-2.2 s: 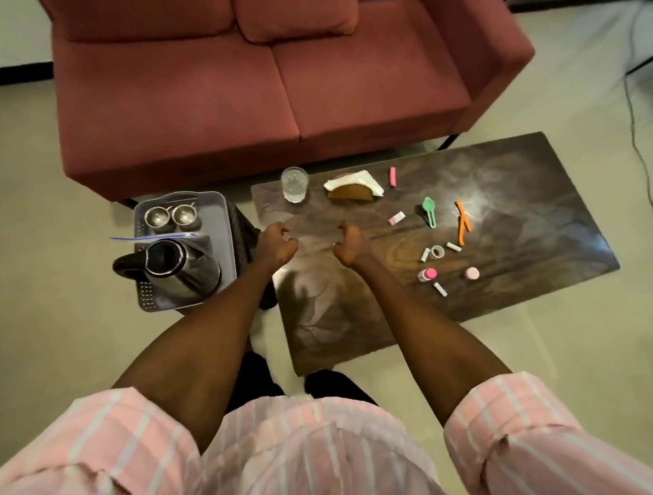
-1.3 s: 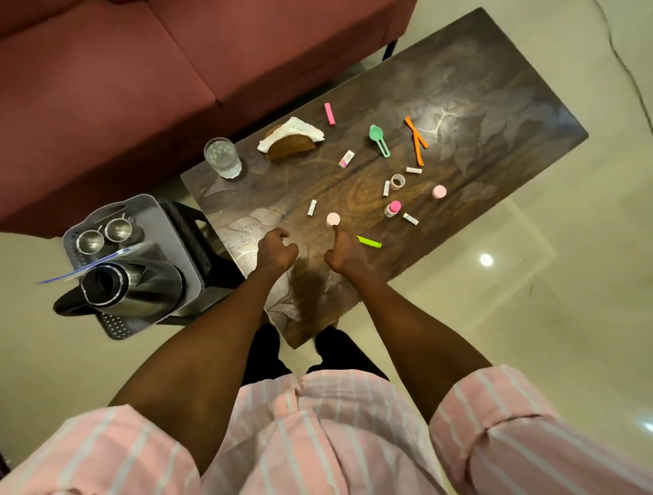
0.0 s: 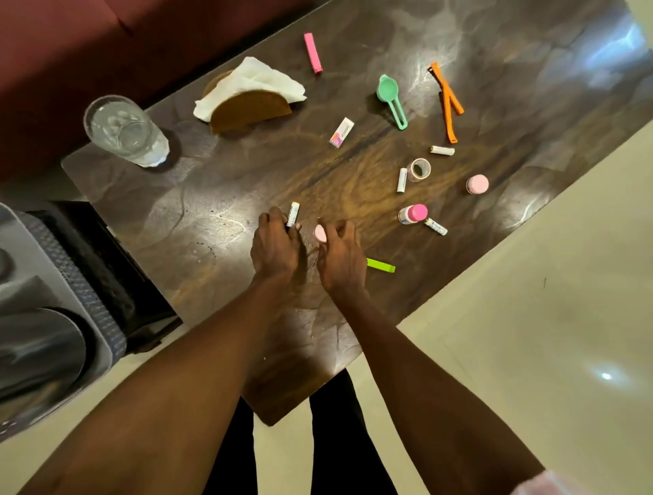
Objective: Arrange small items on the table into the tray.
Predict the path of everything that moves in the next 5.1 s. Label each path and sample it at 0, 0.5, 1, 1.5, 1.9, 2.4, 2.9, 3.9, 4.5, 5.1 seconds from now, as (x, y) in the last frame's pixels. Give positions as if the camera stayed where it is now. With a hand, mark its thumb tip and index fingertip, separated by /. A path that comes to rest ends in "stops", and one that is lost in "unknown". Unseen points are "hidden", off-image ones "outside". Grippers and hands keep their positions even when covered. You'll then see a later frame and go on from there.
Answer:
white battery: (293, 214) (283, 202) (141, 174) outside outside outside outside outside stops
small jar with pale pink lid: (321, 233) (321, 210) (164, 160) outside outside (17, 247) (18, 245) (24, 244) stops
left hand: (294, 222)/(283, 219) (283, 216)/(279, 215) (136, 183)/(137, 160) outside outside outside outside outside (107, 172)/(80, 146) (339, 147)/(326, 137)
right hand: (326, 243)/(322, 216) (315, 221)/(321, 197) (150, 175)/(150, 141) outside outside (2, 257)/(11, 233) (1, 253)/(13, 232) outside/(6, 218) (166, 173)/(173, 146) (387, 157)/(396, 146)

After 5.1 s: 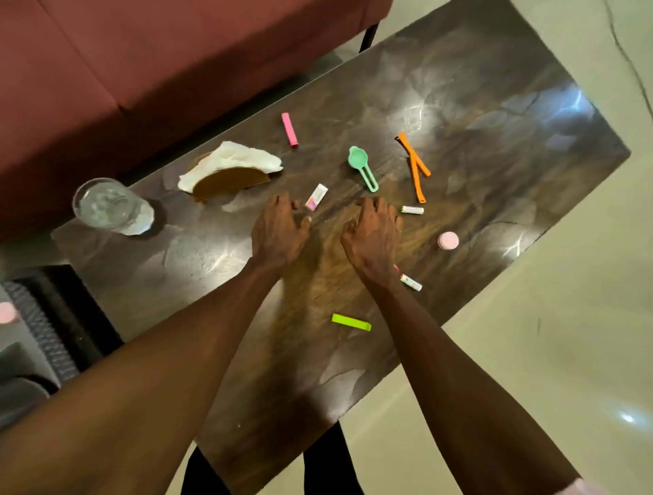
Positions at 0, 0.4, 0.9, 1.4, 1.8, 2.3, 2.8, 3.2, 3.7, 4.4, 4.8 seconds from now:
white and pink eraser: (316, 197) (316, 197) (315, 193) (216, 223) (23, 325) (18, 408) (32, 420) (40, 420) (33, 422) (18, 430) hidden
mint green scoop: (361, 166) (361, 166) (352, 164) (269, 183) (80, 244) outside outside (6, 301) stops
left hand: (309, 217)/(296, 208) (325, 199)/(308, 186) (317, 197)/(308, 194) (225, 224)/(210, 224) (38, 324)/(23, 330) (28, 405)/(26, 408) (45, 417)/(46, 417) (56, 423)/(60, 421) (61, 419)/(61, 419) (173, 297)/(175, 295) (300, 207)/(289, 205)
right hand: (354, 225)/(362, 213) (362, 191)/(378, 183) (359, 178)/(370, 178) (259, 206)/(274, 203) (66, 279)/(86, 263) outside outside outside outside (188, 242)/(201, 253) (358, 202)/(361, 195)

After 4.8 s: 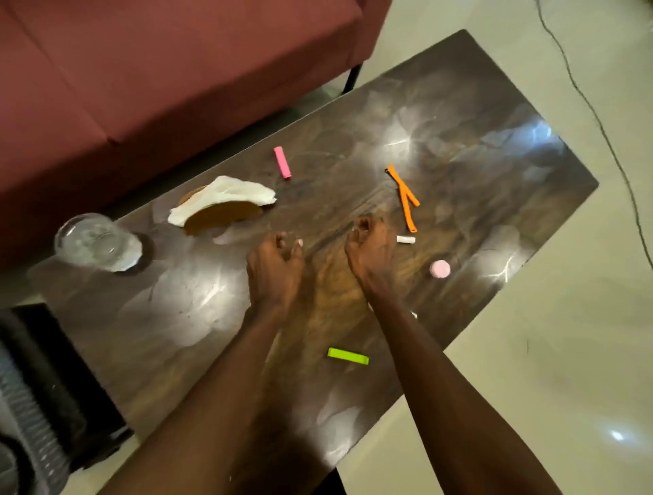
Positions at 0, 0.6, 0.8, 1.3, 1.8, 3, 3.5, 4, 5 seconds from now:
pink bag clip: (282, 162) (282, 162) (282, 151) (300, 163) (274, 168) outside (21, 458) (16, 453) (16, 453)
orange bag clip: (403, 196) (403, 196) (403, 187) (397, 188) (356, 188) outside outside stops
left hand: (298, 240)/(287, 238) (297, 165)/(271, 157) (304, 165)/(278, 156) (307, 172)/(296, 175) (282, 174)/(274, 184) outside (22, 478)/(27, 476) outside/(3, 456) (359, 328)/(347, 324)
right hand: (355, 234)/(357, 226) (397, 201)/(413, 192) (402, 198)/(419, 186) (397, 197)/(406, 199) (349, 192)/(356, 195) outside outside outside (386, 283)/(394, 277)

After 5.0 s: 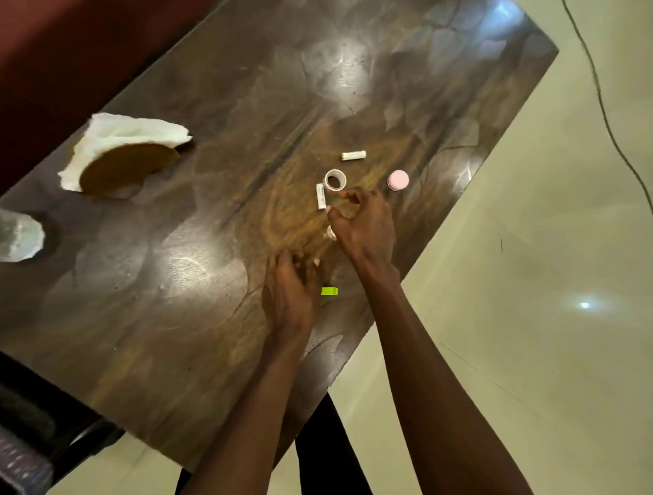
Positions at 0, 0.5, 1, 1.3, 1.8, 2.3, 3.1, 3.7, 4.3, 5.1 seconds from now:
white battery: (320, 196) (321, 193) (270, 225) (172, 279) outside outside outside hidden hidden hidden
small bottle with bright pink cap: (333, 233) (343, 229) (325, 227) (218, 233) outside outside outside outside outside outside
left hand: (314, 260)/(302, 259) (332, 196)/(313, 196) (275, 228)/(266, 218) (170, 282)/(166, 274) outside outside outside outside outside outside
right hand: (333, 204)/(342, 196) (338, 232)/(345, 223) (318, 228)/(323, 224) (201, 240)/(209, 230) outside outside outside outside outside outside

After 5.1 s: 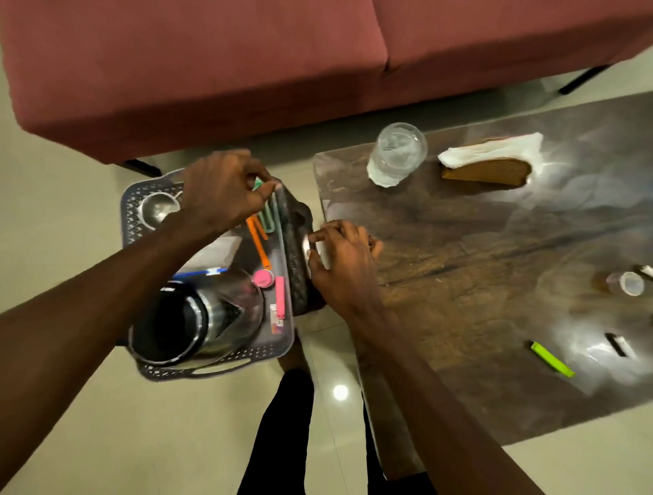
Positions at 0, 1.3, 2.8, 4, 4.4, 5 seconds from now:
lime green bag clip: (552, 359) (552, 367) (282, 322) (284, 289) (279, 296) hidden
white battery: (623, 346) (615, 344) (265, 250) hidden (273, 261) (273, 261)
left hand: (280, 184)/(270, 180) (571, 371)/(570, 359) (285, 330)/(275, 332) (282, 305)/(283, 306) (280, 305)/(283, 304) (483, 278)/(477, 271)
right hand: (313, 251)/(313, 239) (629, 360)/(627, 342) (255, 254)/(258, 236) (264, 235)/(263, 225) (267, 234)/(266, 227) (528, 263)/(529, 252)

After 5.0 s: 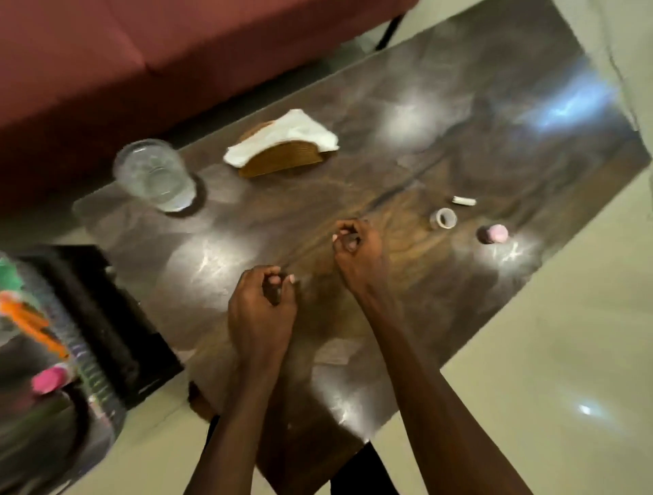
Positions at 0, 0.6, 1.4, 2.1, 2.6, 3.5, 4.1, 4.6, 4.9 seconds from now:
small clear tape roll: (444, 218) (444, 218) (333, 252) (28, 430) (53, 411) (35, 414) (61, 400) hidden hidden
small jar with pale pink lid: (496, 234) (495, 234) (418, 217) (9, 327) (16, 345) (23, 341) (29, 338) hidden hidden
left hand: (288, 278)/(281, 273) (473, 233)/(457, 203) (352, 260)/(331, 243) (59, 422)/(18, 431) (72, 400)/(63, 414) (79, 415)/(63, 422) (228, 295)/(216, 286) (391, 248)/(383, 236) (406, 235)/(398, 222)
right hand: (336, 241)/(337, 229) (491, 236)/(511, 215) (414, 223)/(424, 198) (12, 346)/(1, 311) (33, 345)/(18, 322) (28, 338)/(27, 331) (271, 241)/(270, 220) (466, 226)/(481, 198) (463, 218)/(461, 191)

